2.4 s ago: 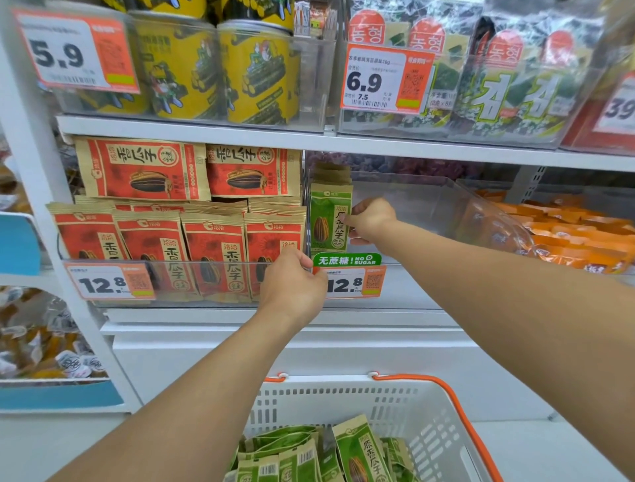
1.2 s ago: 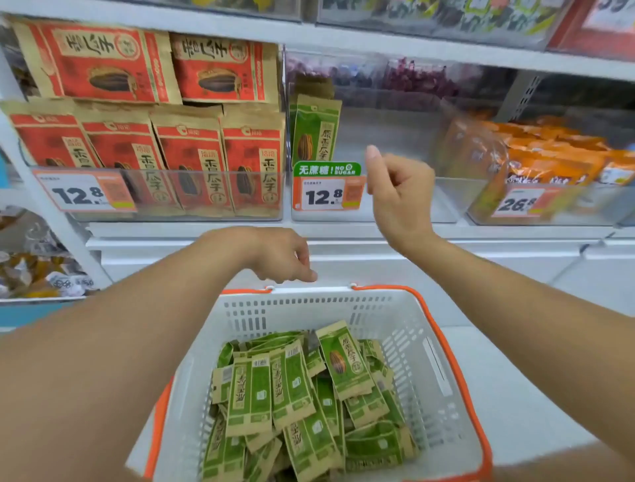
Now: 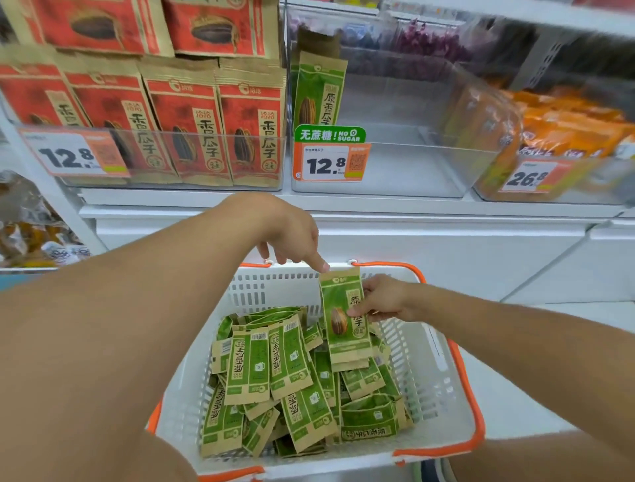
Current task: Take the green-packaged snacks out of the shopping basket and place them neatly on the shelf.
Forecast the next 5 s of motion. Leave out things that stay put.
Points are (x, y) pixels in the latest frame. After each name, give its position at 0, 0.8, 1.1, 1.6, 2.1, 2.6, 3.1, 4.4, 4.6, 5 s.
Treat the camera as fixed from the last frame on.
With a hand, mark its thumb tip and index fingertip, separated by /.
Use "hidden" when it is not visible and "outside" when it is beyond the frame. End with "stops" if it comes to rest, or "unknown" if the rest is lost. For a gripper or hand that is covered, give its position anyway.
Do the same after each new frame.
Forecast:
green sunflower seed packet: (345, 318) outside (342, 98) (315, 107) (317, 107) (316, 101) stops
green sunflower seed packet: hidden hidden hidden hidden hidden (348, 345) (348, 345) (355, 77) (361, 36) (332, 114)
left hand: (333, 269)/(314, 255) (333, 111)/(309, 91) (295, 126)/(291, 109) (301, 126)/(291, 108) (307, 128)/(293, 110) (305, 147)/(287, 146) (308, 295)/(291, 286) (366, 111)/(359, 92) (306, 95)/(278, 74) (296, 112)/(287, 103)
right hand: (347, 319)/(344, 307) (443, 14)/outside (349, 113)/(348, 106) (307, 113)/(318, 117) (303, 106)/(315, 114) (332, 100)/(365, 85) (322, 338)/(329, 317) (377, 81)/(362, 67) (376, 44)/(371, 17) (340, 118)/(342, 114)

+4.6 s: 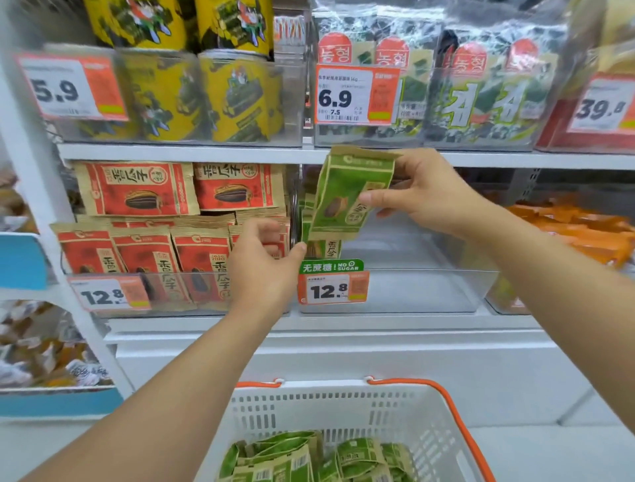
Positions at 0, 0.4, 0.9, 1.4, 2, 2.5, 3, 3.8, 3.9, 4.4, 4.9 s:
green sunflower seed packet: (349, 194) (335, 240) (321, 238) (327, 238) (331, 247) (331, 247) (331, 247) (331, 247) (331, 247) (331, 247) hidden
green sunflower seed packet: hidden hidden hidden hidden outside outside outside (355, 212) (369, 183) (332, 244) (323, 243)
left hand: (306, 239)/(281, 225) (299, 249)/(291, 243) (301, 252)/(294, 245) (301, 253)/(294, 246) (339, 273)/(322, 286) (374, 465)/(357, 432) (370, 442)/(354, 419) (325, 254)/(313, 231) (303, 245)/(288, 222) (294, 261)/(292, 246) (288, 266)/(288, 250)
right hand: (362, 200)/(356, 180) (342, 243)/(345, 238) (333, 222)/(344, 230) (333, 226)/(342, 239) (366, 221)/(386, 224) outside outside (369, 217)/(364, 197) (375, 188)/(378, 174) (341, 250)/(354, 250) (332, 229)/(345, 235)

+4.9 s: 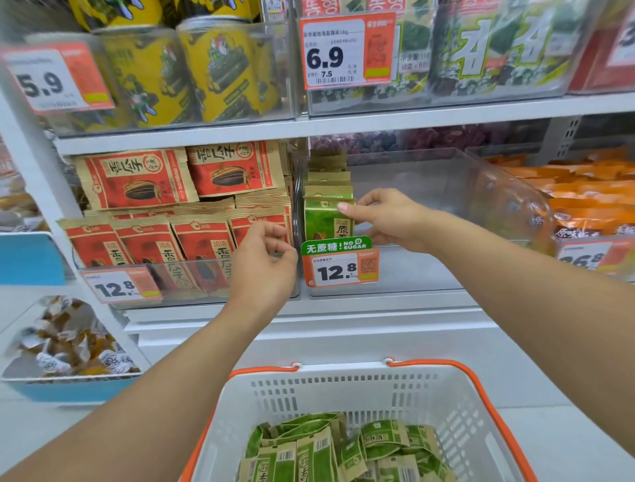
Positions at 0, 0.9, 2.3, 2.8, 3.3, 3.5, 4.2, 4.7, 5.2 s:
green sunflower seed packet: (398, 471) (398, 471) (385, 294) (354, 231) (347, 210) (336, 224) (325, 228) stops
left hand: (290, 248)/(288, 231) (360, 341)/(343, 334) (367, 269)/(361, 332) (358, 256)/(352, 230) (291, 235)/(285, 218) (307, 245)/(304, 223) (324, 249)/(320, 222) (363, 377)/(360, 370) (389, 429)/(381, 411)
right hand: (336, 206)/(352, 212) (402, 317)/(420, 298) (410, 289)/(401, 283) (374, 222)/(364, 213) (351, 201)/(354, 188) (346, 218)/(354, 215) (360, 205)/(383, 200) (404, 401)/(409, 398) outside/(433, 468)

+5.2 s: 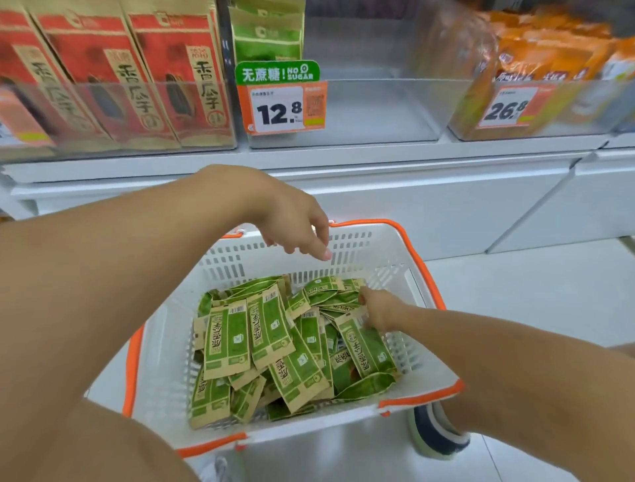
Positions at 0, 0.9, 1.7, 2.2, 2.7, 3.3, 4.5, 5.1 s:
green sunflower seed packet: (365, 344) (319, 59) outside (278, 11) (277, 37) (277, 60) stops
left hand: (334, 254)/(326, 247) (327, 109)/(333, 100) (253, 90)/(246, 39) (253, 32)/(244, 18) (265, 37)/(271, 4) (256, 12)/outside (269, 30)/outside (264, 21)/outside
right hand: (369, 324)/(362, 302) (362, 95)/(373, 77) (303, 11)/outside outside outside/(292, 27) outside/(241, 30) outside/(256, 7) outside

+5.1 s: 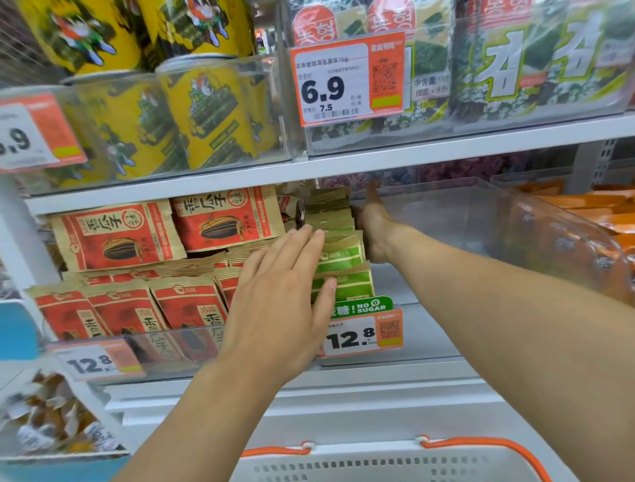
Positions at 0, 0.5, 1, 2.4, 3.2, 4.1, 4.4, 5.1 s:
left hand: (334, 275)/(324, 227) (288, 273)/(279, 223) (265, 269)/(260, 228) (264, 256)/(250, 217) (349, 291)/(329, 234) (316, 284)/(321, 270) (317, 295)/(333, 265) (345, 369)/(345, 302)
right hand: (372, 175)/(327, 217) (284, 192)/(292, 195) (288, 210)/(293, 197) (294, 206)/(295, 197) (381, 233)/(391, 251) (356, 198)/(344, 254) (354, 201)/(354, 242) (421, 349)/(409, 302)

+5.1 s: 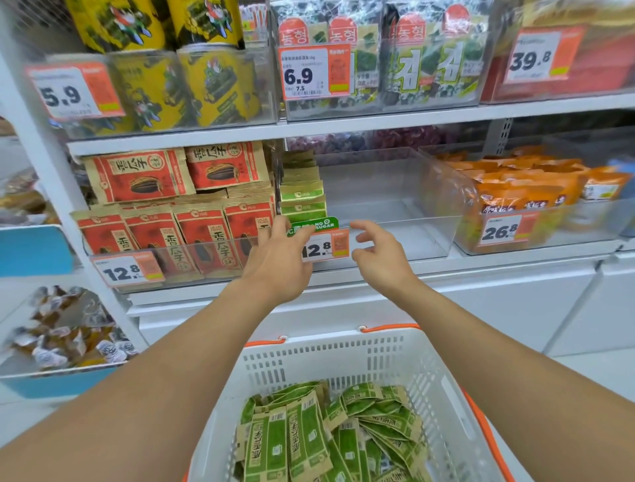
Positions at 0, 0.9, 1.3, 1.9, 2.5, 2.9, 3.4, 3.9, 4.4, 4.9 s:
green sunflower seed packet: (359, 396) (359, 396) (359, 396) (357, 395) (387, 321) (395, 228) (371, 180) (330, 180) stops
left hand: (310, 259)/(310, 221) (310, 265)/(312, 243) (354, 365)/(347, 352) (346, 356)/(339, 347) (398, 342)/(385, 303) (403, 228)/(393, 213) (316, 196)/(316, 165) (314, 201)/(315, 177) (322, 201)/(328, 166) (359, 346)/(358, 328)
right hand: (356, 247)/(351, 222) (358, 262)/(347, 218) (373, 420)/(369, 388) (383, 424)/(372, 401) (401, 276)/(389, 277) (406, 210)/(395, 207) (377, 172)/(379, 171) (340, 177)/(344, 176) (350, 177)/(360, 169) (385, 406)/(388, 398)

